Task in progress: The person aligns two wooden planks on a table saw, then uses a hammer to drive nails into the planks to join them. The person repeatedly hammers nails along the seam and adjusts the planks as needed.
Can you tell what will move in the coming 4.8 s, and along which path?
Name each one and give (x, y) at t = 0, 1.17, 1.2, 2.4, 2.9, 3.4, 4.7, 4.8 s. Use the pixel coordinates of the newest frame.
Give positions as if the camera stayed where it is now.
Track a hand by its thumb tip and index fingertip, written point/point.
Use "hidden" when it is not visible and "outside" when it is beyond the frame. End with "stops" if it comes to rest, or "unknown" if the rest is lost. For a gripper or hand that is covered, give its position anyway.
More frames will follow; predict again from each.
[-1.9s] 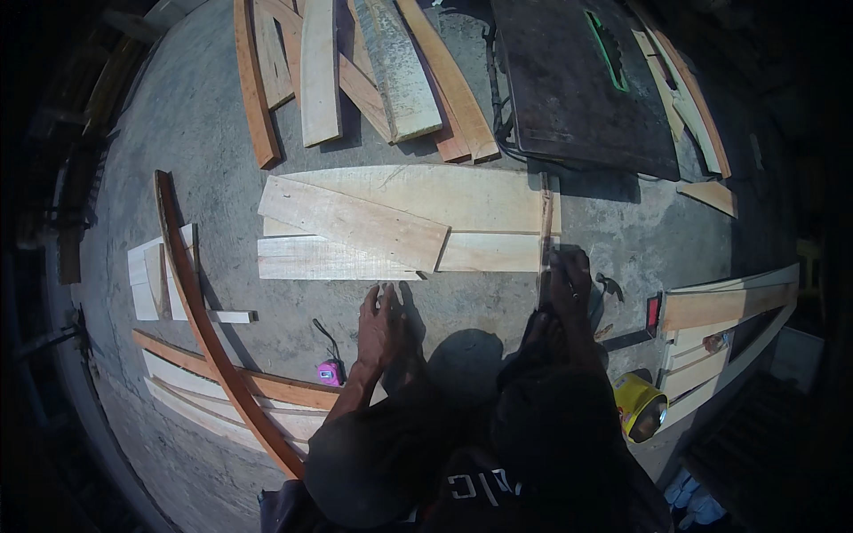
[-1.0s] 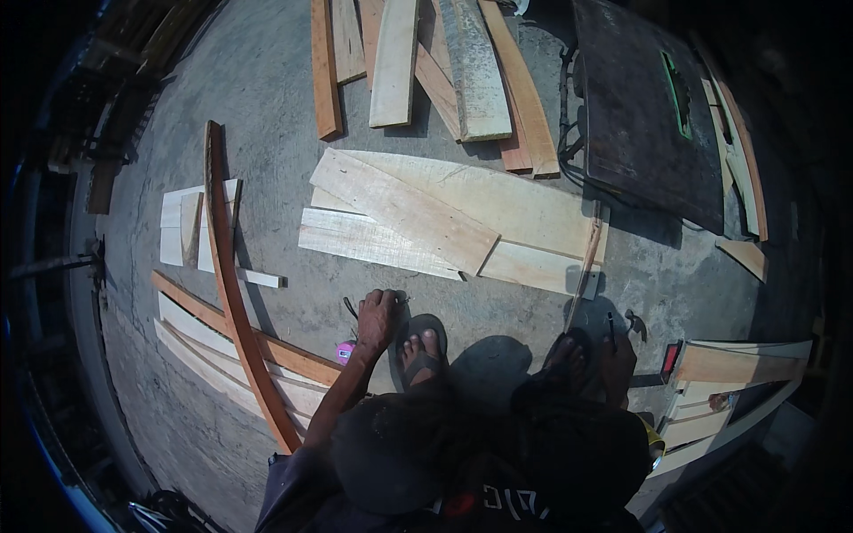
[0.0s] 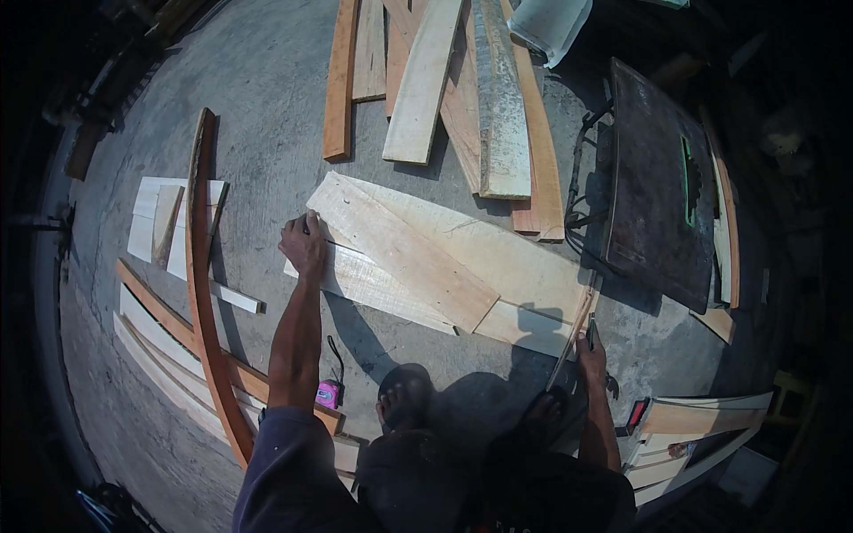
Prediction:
claw hammer: (609, 390) (590, 401) (590, 402) (516, 360) (540, 366) (534, 356) (556, 430) (535, 374)
thin dark metal tool: (593, 333) (594, 364) stops
left hand: (311, 216)/(306, 216) (469, 324)/(467, 316) (471, 326)/(470, 319) (473, 327)/(475, 323) (385, 209)/(380, 196) (377, 258)/(372, 250) (366, 263)/(360, 254) (367, 264)/(361, 255)
right hand: (580, 333)/(592, 319) (558, 437)/(565, 436) (559, 438)/(567, 437) (524, 389)/(533, 377) (537, 400)/(547, 389) (536, 394)/(547, 381) (529, 414)/(541, 400) (534, 408)/(544, 395)

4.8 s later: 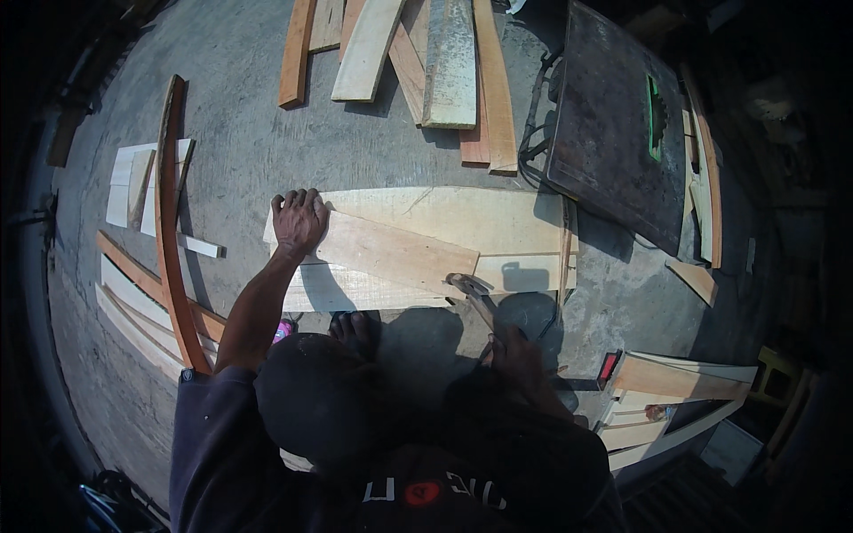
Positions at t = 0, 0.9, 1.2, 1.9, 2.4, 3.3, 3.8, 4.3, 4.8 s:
pale wooden plank assembly: (420, 249) (420, 249) (423, 243) (433, 241) (424, 248) (319, 192) (388, 52) (422, 142) (428, 155)
claw hammer: (482, 306) (477, 329) (521, 324) (512, 346) (521, 350) (529, 342) (538, 345) (528, 342) (522, 260)
left hand: (320, 202)/(315, 194) (318, 201)/(313, 197) (354, 240)/(347, 211) (421, 292)/(433, 236) (387, 295)/(387, 234) (309, 305)/(265, 226) (414, 158)/(329, 98) (419, 179)/(396, 160) (426, 203)/(406, 176)
right hand: (488, 349)/(500, 335) (487, 339)/(501, 335) (511, 359)/(524, 354) (506, 369)/(521, 367) (500, 370)/(516, 367) (516, 366)/(534, 363) (420, 348)/(432, 285) (524, 341)/(545, 331) (517, 285)/(528, 265)

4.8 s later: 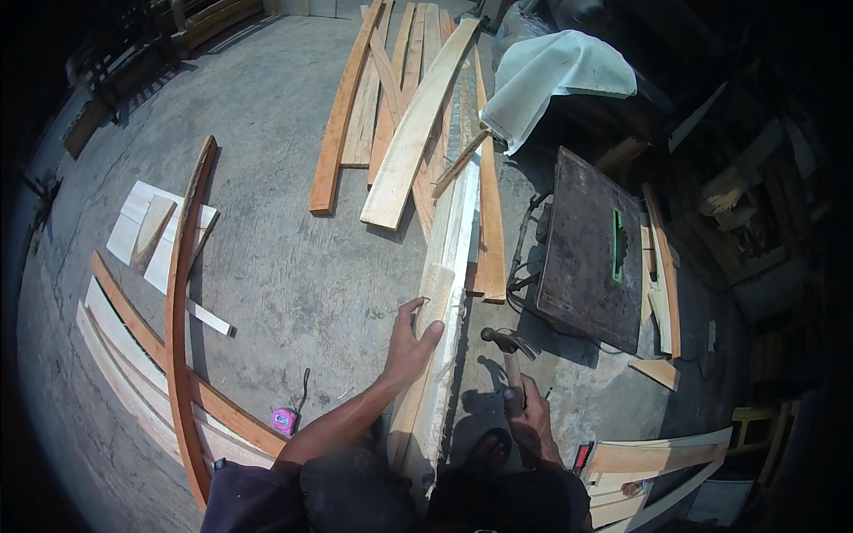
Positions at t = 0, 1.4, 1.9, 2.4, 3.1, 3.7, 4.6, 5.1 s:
pale wooden plank assembly: (441, 284) (454, 289) (457, 292) (460, 295) (466, 280) (528, 310) (565, 318) (579, 321)
claw hammer: (513, 369) (552, 304) (544, 346) (546, 435) (542, 424) hidden hidden hidden
left hand: (438, 324)/(420, 299) (455, 334)/(428, 309) (452, 331)/(428, 306) (430, 323)/(426, 327) (414, 285)/(404, 287) (488, 252)/(473, 255) (535, 290)/(502, 283) (574, 281)/(557, 243)
right hand: (510, 388)/(516, 374) (538, 324)/(543, 322) (526, 364)/(535, 362) (544, 440)/(556, 430) (496, 431)/(516, 396) (563, 390)/(575, 362) (596, 409)/(602, 389) (608, 409)/(612, 391)

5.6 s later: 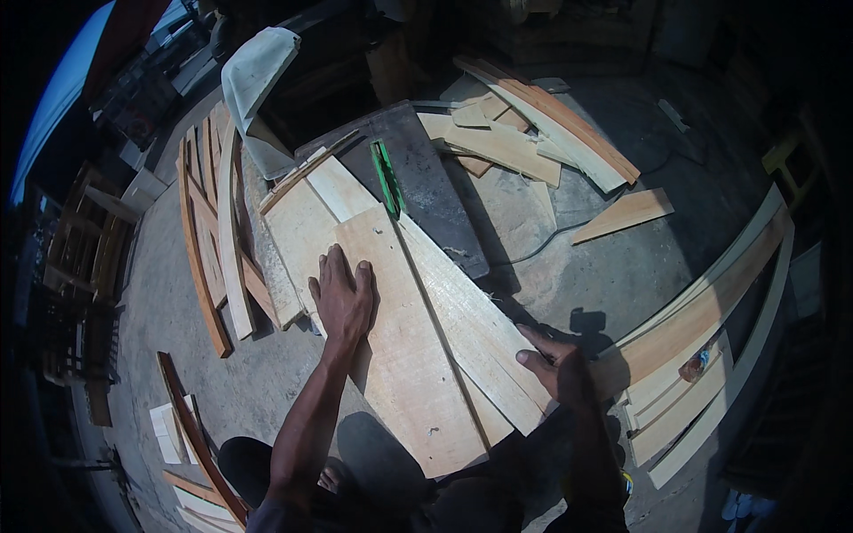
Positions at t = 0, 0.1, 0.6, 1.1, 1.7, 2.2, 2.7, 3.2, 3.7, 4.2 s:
pale wooden plank assembly: (392, 293) (392, 292) (395, 285) (396, 280) (393, 278) (390, 274) (390, 271) (389, 268) stops
right hand: (521, 360)/(522, 331) (522, 357)/(524, 327) (524, 345)/(525, 319) (520, 338)/(521, 311) (517, 336)/(518, 310) (518, 335)/(519, 308) (517, 333)/(518, 306) (515, 330)/(515, 304) (514, 327)/(514, 299) (513, 321)/(514, 294)

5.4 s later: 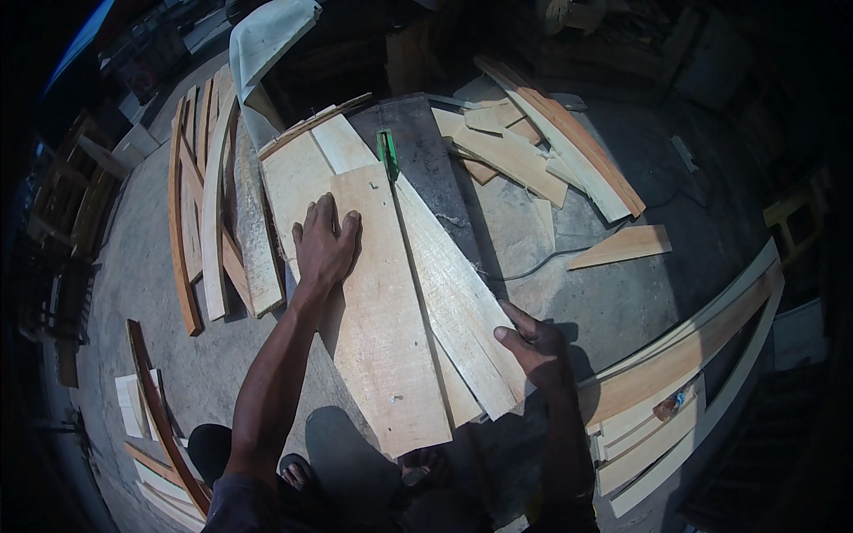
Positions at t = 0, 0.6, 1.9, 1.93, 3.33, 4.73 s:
pale wooden plank assembly: (375, 253) (373, 247) (373, 250) (373, 250) (373, 238) (373, 232)
right hand: (498, 333)/(503, 303) (497, 325)/(500, 295) (440, 455)/(481, 421) (436, 456)/(481, 420) (406, 434)/(506, 395) (403, 423)/(499, 385)

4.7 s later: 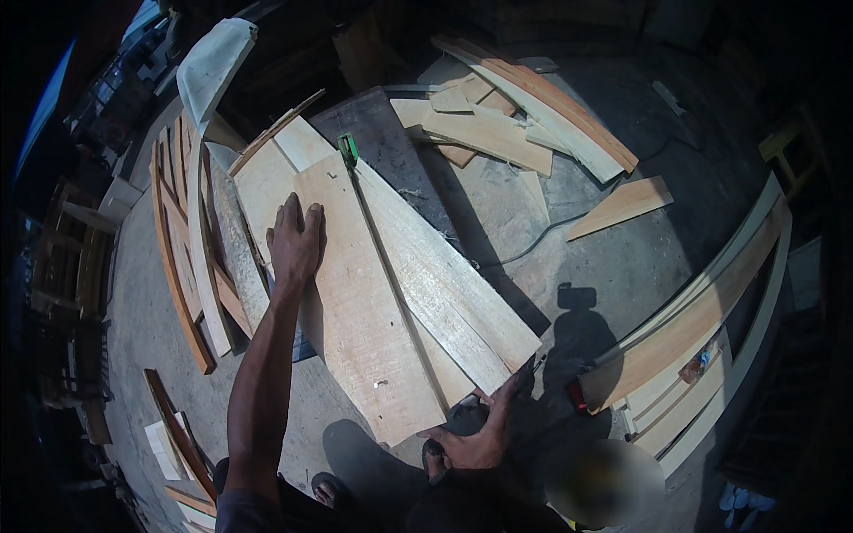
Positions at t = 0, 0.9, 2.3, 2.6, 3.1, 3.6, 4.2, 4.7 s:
pale wooden plank assembly: (350, 244) (349, 243) (341, 256) (353, 285) (355, 325) (357, 325) (349, 324) (343, 312)
left hand: (315, 208)/(290, 197) (315, 209)/(291, 198) (320, 327)/(281, 328) (338, 380)/(317, 371) (348, 426)/(351, 421) (348, 424)/(354, 418) (334, 415)/(343, 416) (323, 395)/(334, 399)
right hand: (415, 433)/(510, 378) (415, 432)/(509, 377) (491, 374)/(520, 338) (512, 410)/(539, 379) (517, 443)/(553, 409) (516, 448)/(555, 413) (504, 448)/(535, 412) (496, 430)/(516, 397)

